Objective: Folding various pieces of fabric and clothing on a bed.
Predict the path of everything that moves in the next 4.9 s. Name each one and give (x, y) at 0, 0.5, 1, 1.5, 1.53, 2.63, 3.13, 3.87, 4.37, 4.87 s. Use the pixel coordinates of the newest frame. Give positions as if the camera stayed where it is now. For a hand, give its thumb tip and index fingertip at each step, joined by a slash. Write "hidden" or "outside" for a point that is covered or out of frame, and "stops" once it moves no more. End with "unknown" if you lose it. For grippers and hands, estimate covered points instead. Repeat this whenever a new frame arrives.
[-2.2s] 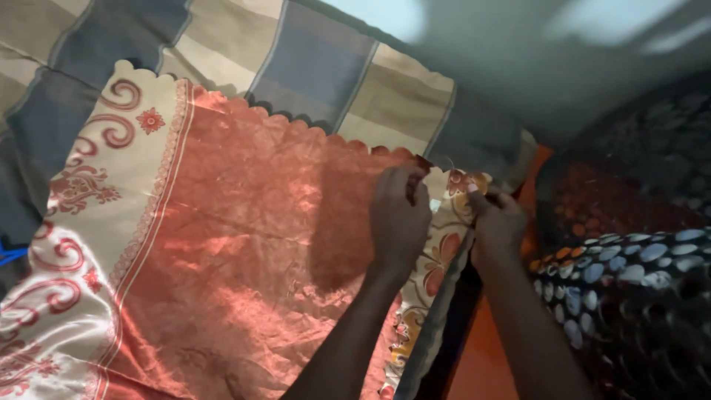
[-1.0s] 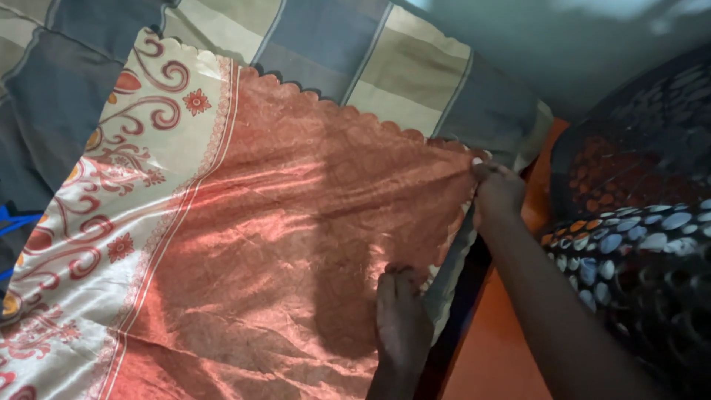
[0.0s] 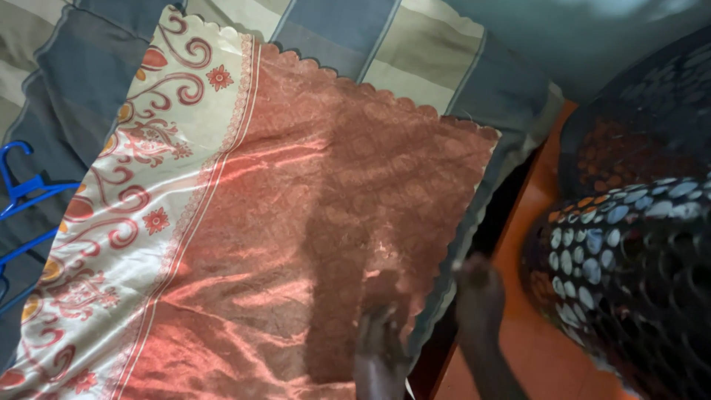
orange and cream satin cloth: (261, 239) (253, 272) (248, 300) (268, 314) (268, 310) (244, 377) (251, 344) outside outside outside
left hand: (389, 326)/(392, 303) (352, 387)/(353, 378) outside outside outside outside outside outside outside outside
right hand: (464, 260)/(464, 260) (391, 361)/(393, 357) (378, 376)/(394, 366) outside outside outside outside outside outside outside

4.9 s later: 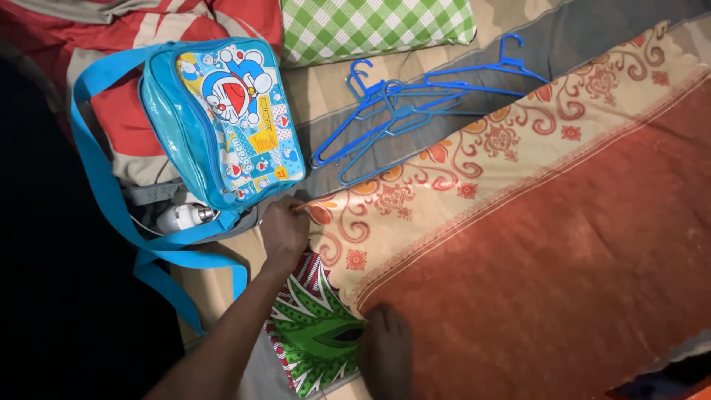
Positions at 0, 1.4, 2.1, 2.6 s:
orange and cream satin cloth: (533, 239) (553, 236) (549, 223) (533, 253)
left hand: (300, 207)/(302, 203) (412, 201)/(421, 176) (359, 213)/(366, 184) (326, 210)/(318, 195)
right hand: (370, 331)/(368, 315) (400, 351)/(418, 324) unknown

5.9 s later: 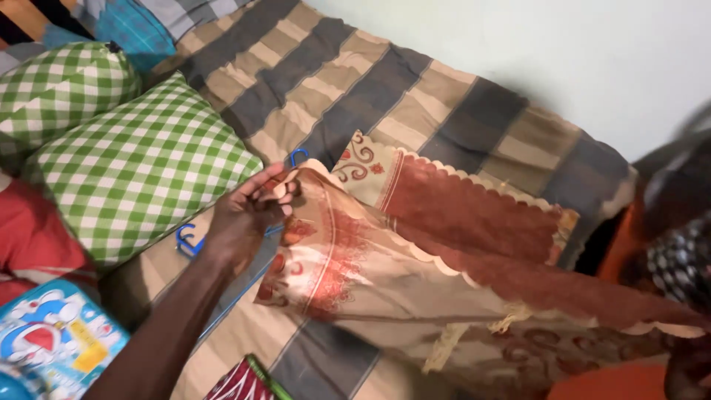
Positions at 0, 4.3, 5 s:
orange and cream satin cloth: (455, 283) (408, 297) (404, 294)
left hand: (283, 210)/(281, 172) (246, 325)/(247, 334) (243, 290)/(244, 284)

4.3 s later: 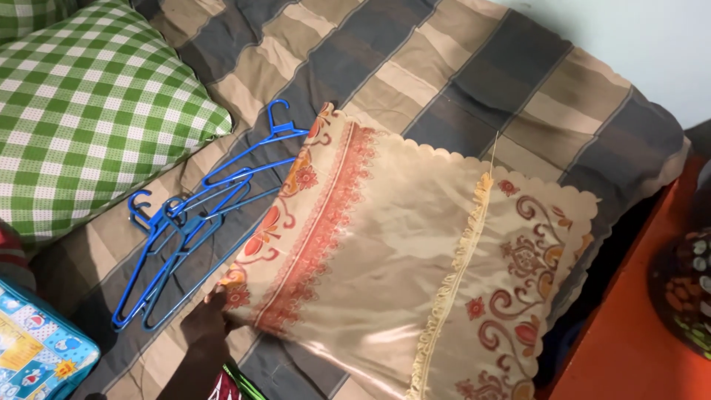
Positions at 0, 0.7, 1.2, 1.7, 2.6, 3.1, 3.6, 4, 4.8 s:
orange and cream satin cloth: (400, 261) (396, 260) (423, 237) (422, 227) (413, 230) (423, 225) (423, 228) (437, 230) (443, 103)
left hand: (222, 287)/(224, 294) (208, 253)/(212, 245) (279, 176)/(277, 160) (310, 128)/(295, 129) (297, 236)/(300, 253) (394, 253)/(394, 253) (413, 260)/(413, 257) (413, 268)/(420, 266) (331, 113)/(329, 104)

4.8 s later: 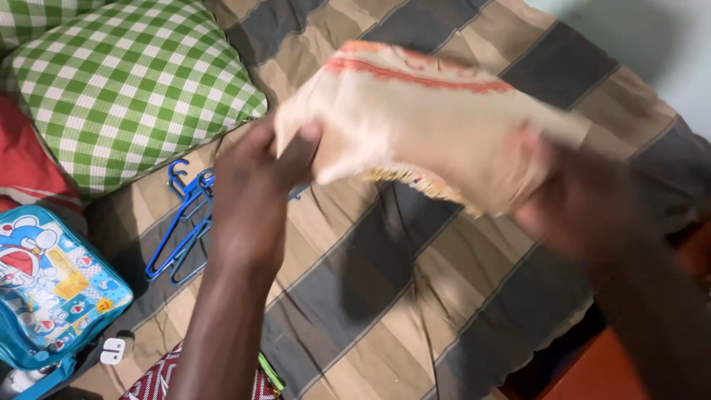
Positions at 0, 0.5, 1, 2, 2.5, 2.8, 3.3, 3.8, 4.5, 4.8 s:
orange and cream satin cloth: (422, 128) (370, 324) (368, 335) (352, 346) (354, 344) (346, 344) (319, 343) (321, 347) (327, 344) (319, 345)
left hand: (316, 126)/(321, 115) (312, 378)/(310, 369) (313, 390)/(310, 382) (292, 372)/(286, 362) (285, 365)/(278, 356) (276, 313)/(263, 303) (330, 387)/(327, 370) (250, 330)/(254, 319) (309, 320)/(299, 310) (319, 309)/(294, 294)
right hand: (534, 155)/(494, 140) (419, 371)/(431, 373) (416, 373)/(422, 370) (403, 386)/(407, 350) (414, 387)/(416, 359) (413, 352)/(419, 340) (364, 360)/(337, 333) (373, 301)/(370, 292) (332, 297)/(344, 273) (313, 329)/(309, 311)

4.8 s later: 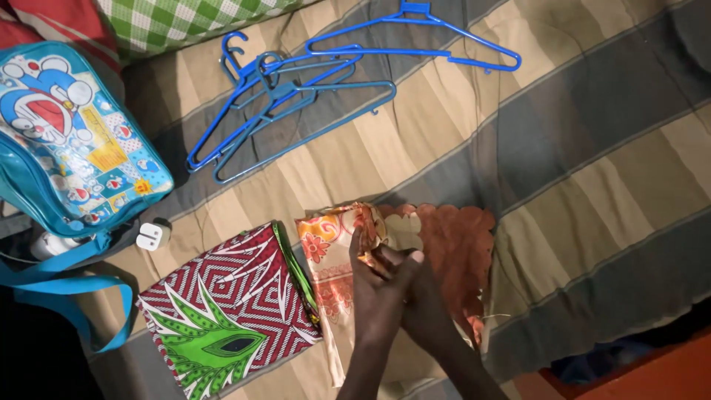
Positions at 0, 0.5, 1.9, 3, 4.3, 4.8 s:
orange and cream satin cloth: (400, 294) (400, 294) (406, 296) (420, 288) stops
left hand: (414, 256)/(377, 230) (370, 259)/(366, 259) (341, 256)/(313, 245) (375, 312)/(343, 295) (380, 267)/(369, 251) (378, 277)/(367, 258)
right hand: (392, 273)/(387, 252) (426, 266)/(426, 251) (454, 267)/(448, 248) (460, 324)/(484, 324) (456, 294)/(464, 279) (469, 285)/(466, 261)

